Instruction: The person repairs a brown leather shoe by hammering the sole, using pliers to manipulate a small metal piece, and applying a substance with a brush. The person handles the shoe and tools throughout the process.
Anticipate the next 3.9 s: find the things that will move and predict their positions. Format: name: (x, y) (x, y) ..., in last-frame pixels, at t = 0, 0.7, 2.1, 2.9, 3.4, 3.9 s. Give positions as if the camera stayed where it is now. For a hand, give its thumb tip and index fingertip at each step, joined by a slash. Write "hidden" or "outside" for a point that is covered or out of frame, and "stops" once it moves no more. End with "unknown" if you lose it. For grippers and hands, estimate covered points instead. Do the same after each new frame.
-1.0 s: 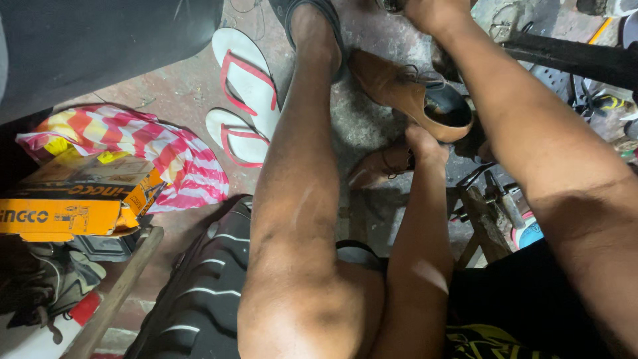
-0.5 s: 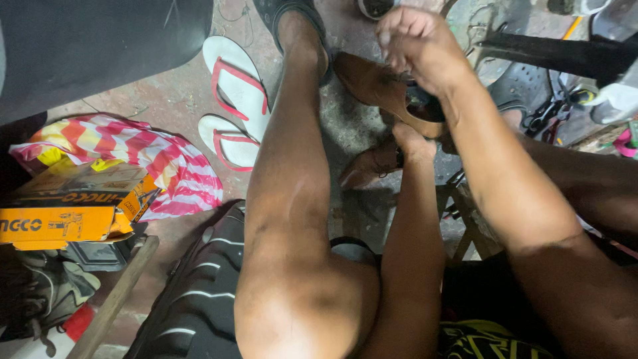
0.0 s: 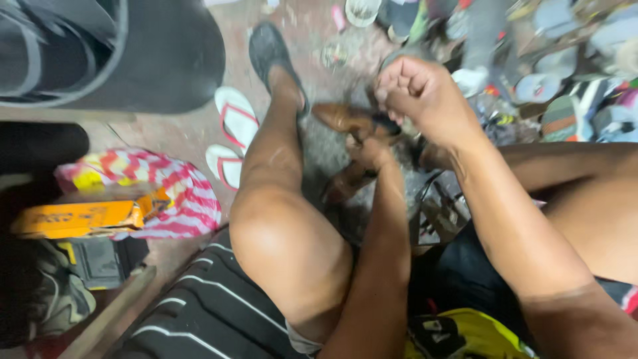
brown leather shoe: (351, 120) hidden (370, 130) (370, 130) (370, 130) hidden
hammer with yellow and black handle: hidden hidden (449, 213) (504, 206) (554, 201) (558, 134)
left hand: (351, 111)/(352, 106) (512, 171)/(509, 163) (484, 101)/(480, 95) (447, 105)/(443, 82) (431, 131)/(424, 102) (520, 212)/(509, 157)
right hand: (386, 98)/(384, 93) (584, 204)/(598, 200) (464, 214)/(467, 217) (462, 244)/(464, 240) (566, 228)/(567, 204) (575, 229)/(583, 208)

